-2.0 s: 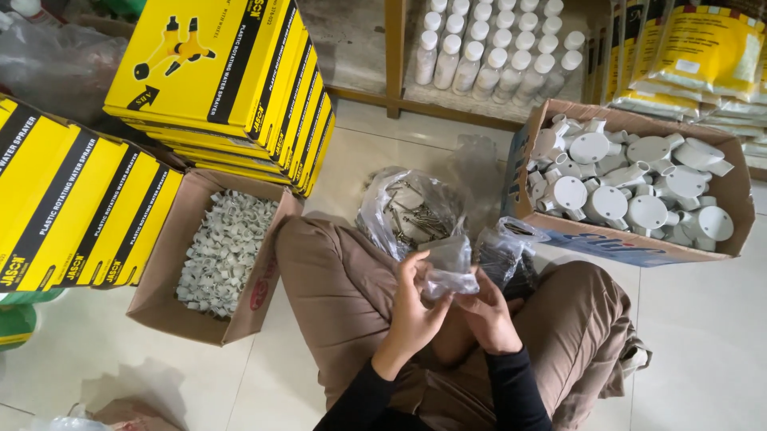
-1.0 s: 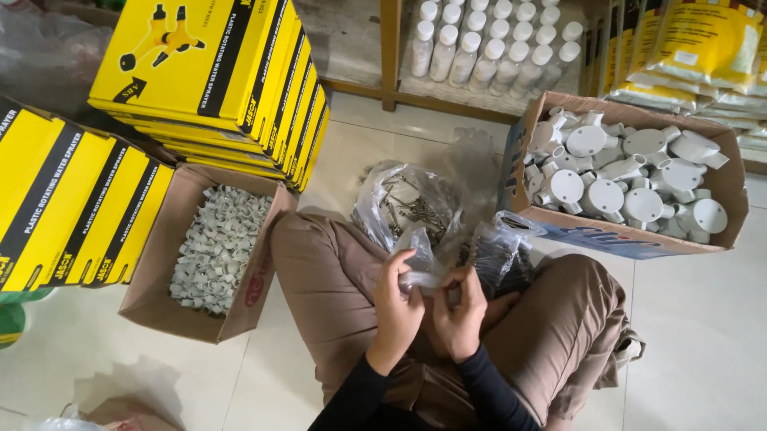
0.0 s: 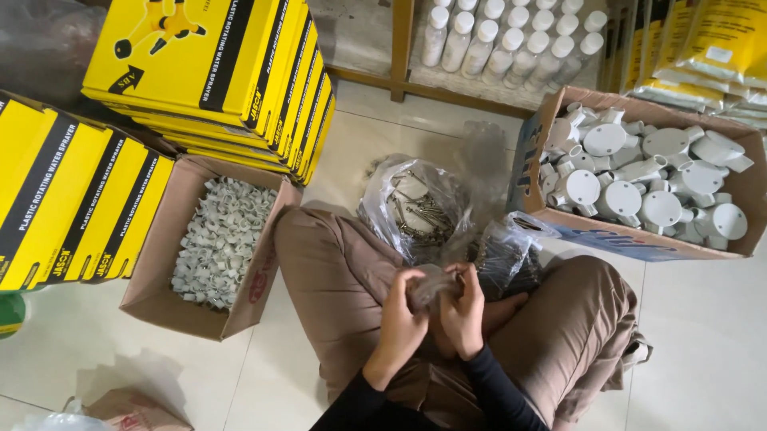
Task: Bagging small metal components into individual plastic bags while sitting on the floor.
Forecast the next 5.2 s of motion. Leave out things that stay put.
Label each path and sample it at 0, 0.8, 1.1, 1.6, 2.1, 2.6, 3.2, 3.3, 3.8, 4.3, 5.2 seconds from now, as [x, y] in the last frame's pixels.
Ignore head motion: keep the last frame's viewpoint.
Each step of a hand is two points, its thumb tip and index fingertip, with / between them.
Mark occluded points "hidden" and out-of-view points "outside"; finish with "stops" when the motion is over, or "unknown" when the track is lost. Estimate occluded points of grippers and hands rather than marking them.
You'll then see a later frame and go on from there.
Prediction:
small clear plastic bag: [431, 287] [395, 257] [399, 252] [397, 250] [415, 268] [422, 276] [410, 283] [408, 282] [413, 284] [418, 285] [396, 267]
bunch of metal nails: hidden hidden hidden [431, 198] [442, 262] [463, 277] hidden hidden hidden hidden hidden
left hand: [423, 302]/[422, 273] [382, 239]/[387, 245] [393, 239]/[389, 243] [383, 239]/[391, 239] [405, 253]/[409, 249] [401, 257]/[402, 254] [409, 261]/[410, 259] [409, 263]/[410, 260] [422, 282]/[423, 266] [421, 284]/[424, 274] [399, 262]/[401, 257]
right hand: [445, 292]/[441, 270] [432, 220]/[429, 208] [418, 211]/[413, 203] [431, 202]/[425, 195] [460, 262]/[448, 250] [462, 274]/[452, 263] [426, 298]/[424, 292] [421, 305]/[414, 301] [432, 286]/[424, 275] [437, 292]/[416, 277] [409, 215]/[405, 210]

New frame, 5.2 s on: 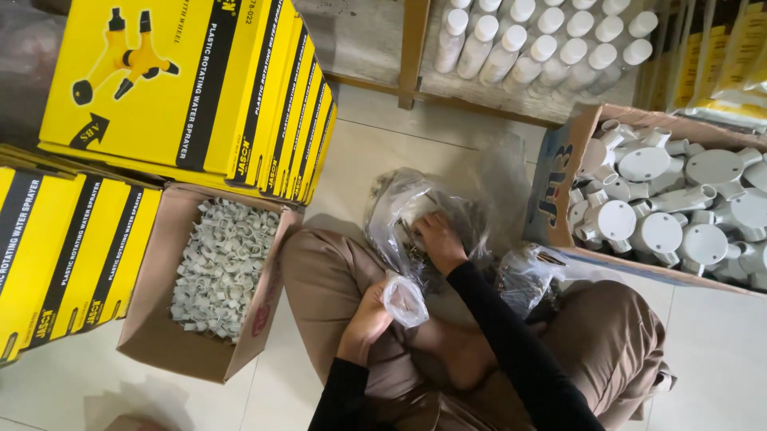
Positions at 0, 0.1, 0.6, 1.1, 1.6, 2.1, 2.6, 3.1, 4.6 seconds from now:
small clear plastic bag: [404, 300] [405, 299] [411, 297] [412, 289] [413, 301] [424, 318] [419, 310] [405, 310] [434, 321]
bunch of metal nails: hidden hidden hidden [434, 258] [448, 307] [437, 348] hidden hidden hidden
left hand: [407, 296]/[409, 290] [406, 293]/[408, 287] [411, 297]/[408, 269] [399, 290]/[395, 266] [398, 304]/[392, 280] [409, 317]/[407, 294] [393, 304]/[393, 285] [385, 299]/[381, 279] [414, 313]/[413, 296]
right hand: [416, 236]/[413, 231] [414, 234]/[413, 227] [428, 261]/[424, 253] [443, 252]/[436, 248] [473, 301]/[460, 296] [446, 353]/[445, 352] [440, 362]/[443, 351] [458, 265]/[455, 256] [463, 366]/[460, 364]

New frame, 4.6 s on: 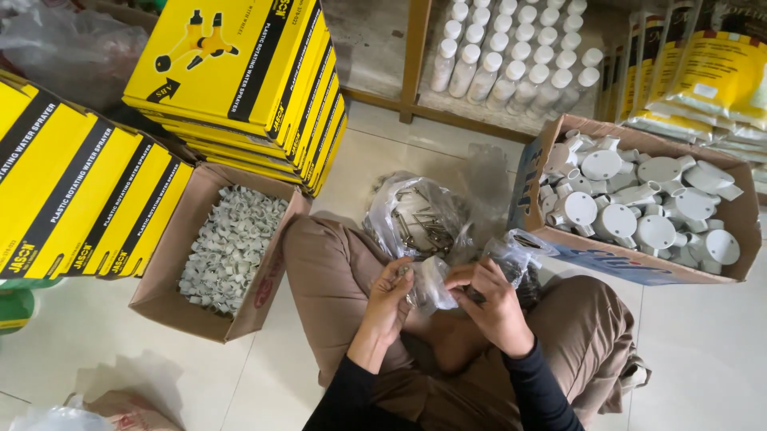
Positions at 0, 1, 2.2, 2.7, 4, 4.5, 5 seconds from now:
small clear plastic bag: [425, 285] [420, 292] [405, 277] [401, 273] [431, 283] stops
left hand: [407, 276]/[407, 263] [401, 277]/[399, 261] [400, 268]/[401, 249] [392, 267]/[391, 252] [411, 274]/[403, 261] [407, 272]/[409, 256] [435, 295]/[432, 277]
right hand: [448, 290]/[445, 286] [465, 297]/[456, 289] [430, 244]/[418, 230] [425, 231]/[421, 224] [451, 284]/[445, 285] [440, 277]/[431, 269] [438, 267]/[420, 263]

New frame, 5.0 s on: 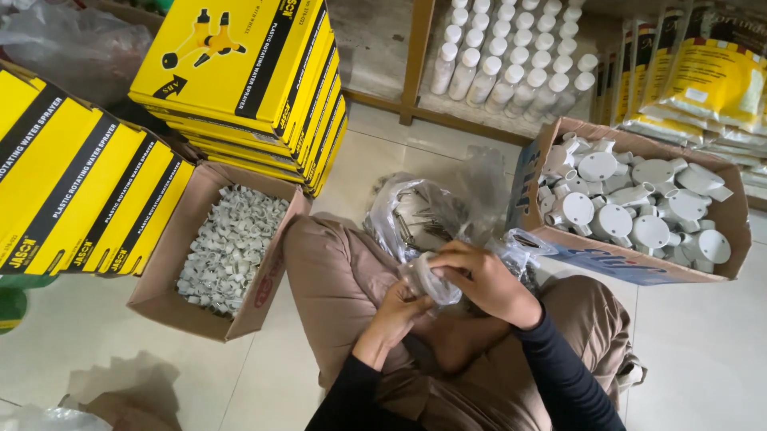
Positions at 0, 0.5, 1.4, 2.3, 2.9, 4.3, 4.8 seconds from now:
small clear plastic bag: [429, 281] [398, 276] [394, 249] [404, 258] [418, 270] [421, 277] [415, 274]
bunch of metal nails: hidden hidden hidden [442, 228] [455, 263] hidden hidden
left hand: [436, 297]/[434, 280] [410, 289]/[405, 271] [392, 257]/[379, 230] [402, 263]/[386, 236] [413, 275]/[412, 259] [398, 267]/[416, 262] [392, 269]/[403, 259]
right hand: [441, 267]/[424, 264] [443, 234]/[437, 228] [414, 243]/[414, 234] [467, 230]/[459, 220] [487, 268]/[479, 258] [460, 293]/[455, 296] [450, 292]/[448, 276]

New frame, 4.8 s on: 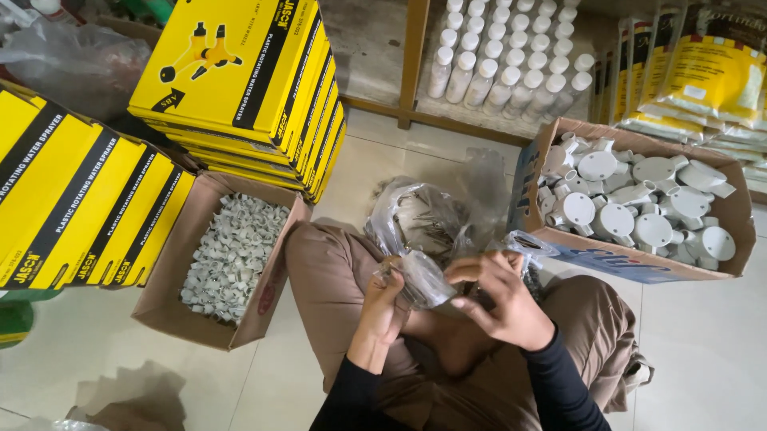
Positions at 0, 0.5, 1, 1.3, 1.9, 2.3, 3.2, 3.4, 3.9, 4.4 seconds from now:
small clear plastic bag: [418, 280] [411, 279] [410, 276] [413, 267] [410, 262] [407, 251] [450, 301] [450, 302] [442, 299] [445, 297]
left hand: [395, 276]/[406, 265] [406, 281]/[403, 259] [409, 276]/[403, 250] [412, 267]/[407, 244] [406, 267]/[401, 239] [396, 253]/[392, 231] [434, 298]/[430, 267] [436, 299]/[432, 269] [433, 298]/[429, 271] [422, 287]/[429, 273]
right hand: [454, 299]/[452, 283] [450, 244]/[446, 232] [458, 219]/[451, 210] [444, 223]/[437, 215] [437, 222]/[430, 215] [443, 228]/[437, 220] [491, 310]/[484, 299] [480, 301]/[473, 280] [471, 292]/[447, 277] [484, 294]/[449, 280]

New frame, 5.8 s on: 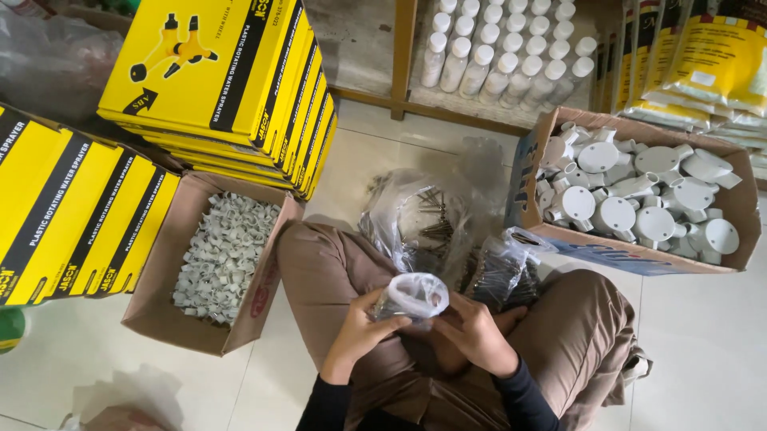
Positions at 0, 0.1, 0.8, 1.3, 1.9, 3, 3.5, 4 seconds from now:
small clear plastic bag: [411, 299] [407, 306] [397, 262] [399, 233] [424, 277] [441, 339] [451, 337] [393, 295]
bunch of metal nails: hidden hidden hidden hidden [462, 205] [456, 330] hidden hidden
left hand: [410, 320]/[407, 299] [407, 332]/[407, 314] [405, 271]/[408, 255] [405, 249]/[402, 236] [413, 287]/[419, 263] [423, 334]/[438, 301] [433, 347]/[446, 314] [399, 316]/[401, 295]
right hand: [430, 320]/[431, 291] [430, 320]/[429, 300] [427, 214]/[424, 214] [421, 210]/[417, 200] [481, 213]/[483, 198] [474, 348]/[466, 342] [484, 334]/[477, 341] [475, 237]/[471, 222]

